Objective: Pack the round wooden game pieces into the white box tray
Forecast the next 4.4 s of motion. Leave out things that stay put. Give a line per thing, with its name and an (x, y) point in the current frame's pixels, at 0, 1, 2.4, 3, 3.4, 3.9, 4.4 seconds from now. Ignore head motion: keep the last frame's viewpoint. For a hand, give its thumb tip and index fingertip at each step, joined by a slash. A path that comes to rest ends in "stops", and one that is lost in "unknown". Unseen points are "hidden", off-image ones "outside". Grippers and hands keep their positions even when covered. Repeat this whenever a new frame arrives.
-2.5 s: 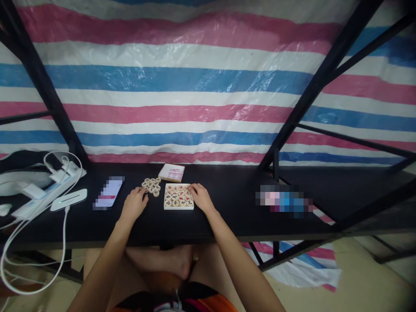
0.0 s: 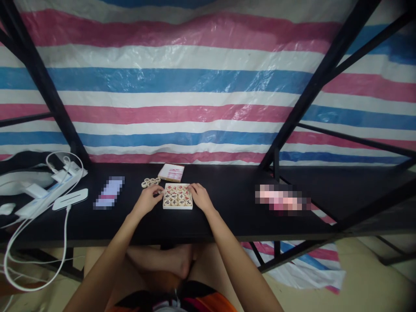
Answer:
round wooden game piece: hidden (152, 192) (151, 193) (162, 189) (168, 190) stops
round wooden game piece: (158, 192) (187, 194) stops
left hand: (164, 193)/(165, 192) (189, 197)/(190, 199) (152, 194)/(156, 192) (165, 189)/(166, 188) (170, 191)/(171, 193) (152, 190)/(155, 187) (147, 189)/(148, 186)

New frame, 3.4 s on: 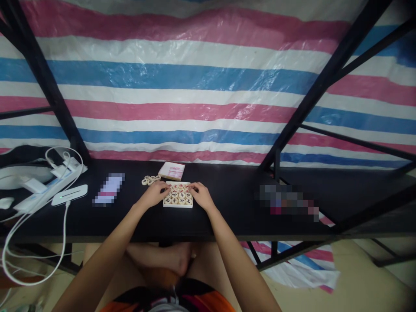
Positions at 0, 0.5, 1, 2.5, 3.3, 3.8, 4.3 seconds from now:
round wooden game piece: hidden hidden hidden (146, 183) (181, 190) stops
left hand: (170, 189)/(171, 192) (152, 188)/(155, 185) (147, 187)/(148, 183) (148, 184)/(148, 184) (183, 190)/(184, 193) (153, 183)/(154, 178) (155, 183)/(155, 182)

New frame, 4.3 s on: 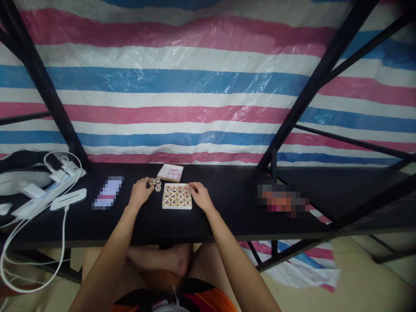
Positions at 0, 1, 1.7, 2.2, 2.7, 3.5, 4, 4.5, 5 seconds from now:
round wooden game piece: hidden (152, 181) (152, 181) (152, 181) (152, 181) (152, 181) (152, 181) (151, 181) (181, 184)
round wooden game piece: hidden hidden hidden hidden (158, 185) (169, 185) (174, 187) stops
round wooden game piece: (158, 188) (157, 189) (168, 188) stops
left hand: (155, 185)/(154, 184) (159, 190)/(159, 189) (169, 188)/(172, 186) (168, 189)/(171, 189) (159, 189)/(162, 186) (171, 186)/(172, 185) (174, 187)/(177, 187) (152, 183)/(152, 181) (185, 188)/(185, 188)

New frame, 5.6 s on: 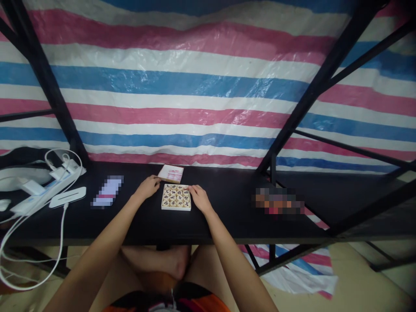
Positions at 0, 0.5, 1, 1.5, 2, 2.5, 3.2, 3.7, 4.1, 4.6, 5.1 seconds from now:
folded red-lined game board sheet: (174, 175) (174, 175) (174, 175) (174, 175) (174, 175) (174, 176) (173, 162) (176, 191) (176, 195) (184, 186) (174, 193)
round wooden game piece: (158, 182) (157, 183) (186, 186) (185, 188) (185, 188) (185, 188) (185, 188) hidden hidden hidden hidden
left hand: (158, 183)/(161, 181) (157, 187)/(160, 187) (185, 189)/(187, 191) (185, 188)/(185, 192) (163, 182)/(164, 182) stops
right hand: (189, 186)/(186, 191) (190, 186)/(186, 191) (190, 186)/(187, 190) (190, 186)/(185, 189) (185, 179)/(182, 176) (173, 176)/(173, 171) (175, 161)/(175, 157) (178, 192)/(175, 182) (186, 185)/(188, 180) (191, 183)/(190, 183) (179, 198)/(176, 198)

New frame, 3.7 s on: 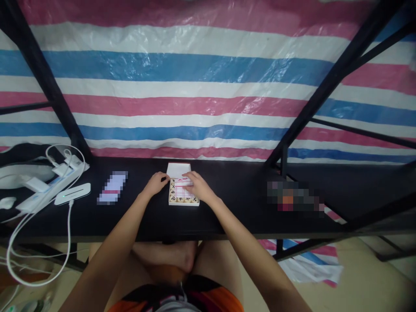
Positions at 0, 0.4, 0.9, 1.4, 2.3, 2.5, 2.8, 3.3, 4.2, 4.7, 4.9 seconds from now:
printed yellow and red box lid: (179, 170) (179, 170) (179, 170) (179, 170) (179, 170) (179, 170) (179, 170) (179, 170) (182, 159) (183, 172) (185, 186)
folded red-lined game board sheet: (184, 187) (184, 191) (192, 181) (182, 189) (180, 187) (182, 186) (185, 182) (186, 189) (185, 189) (185, 189) hidden
right hand: (185, 187)/(181, 177) (193, 180)/(195, 175) (199, 177)/(197, 178) (187, 194)/(184, 194) (182, 192)/(181, 190) (185, 186)/(183, 187) (188, 173)/(187, 178) (190, 176)/(190, 179) (197, 166)/(197, 164) (196, 177)/(193, 172) (199, 182)/(192, 181)

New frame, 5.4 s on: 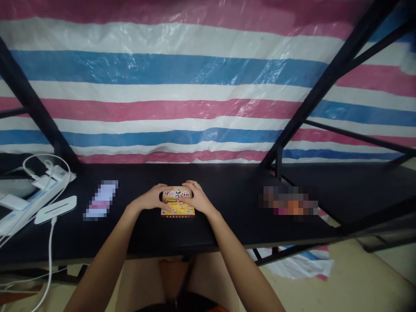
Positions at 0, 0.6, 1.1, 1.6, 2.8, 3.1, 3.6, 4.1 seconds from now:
printed yellow and red box lid: (177, 201) (180, 192) (179, 190) (179, 187) (166, 177) (177, 174) (176, 186) (169, 180)
left hand: (169, 211)/(172, 189) (171, 191)/(168, 181) (175, 197)/(173, 184) (175, 193)/(173, 183) (161, 177)/(156, 170) (183, 196)/(181, 175) (172, 192)/(172, 185) (160, 177)/(159, 173)
right hand: (180, 199)/(182, 185) (192, 183)/(193, 183) (183, 193)/(187, 189) (184, 193)/(186, 183) (189, 186)/(184, 176) (175, 184)/(179, 173) (183, 183)/(182, 180) (194, 178)/(178, 182)

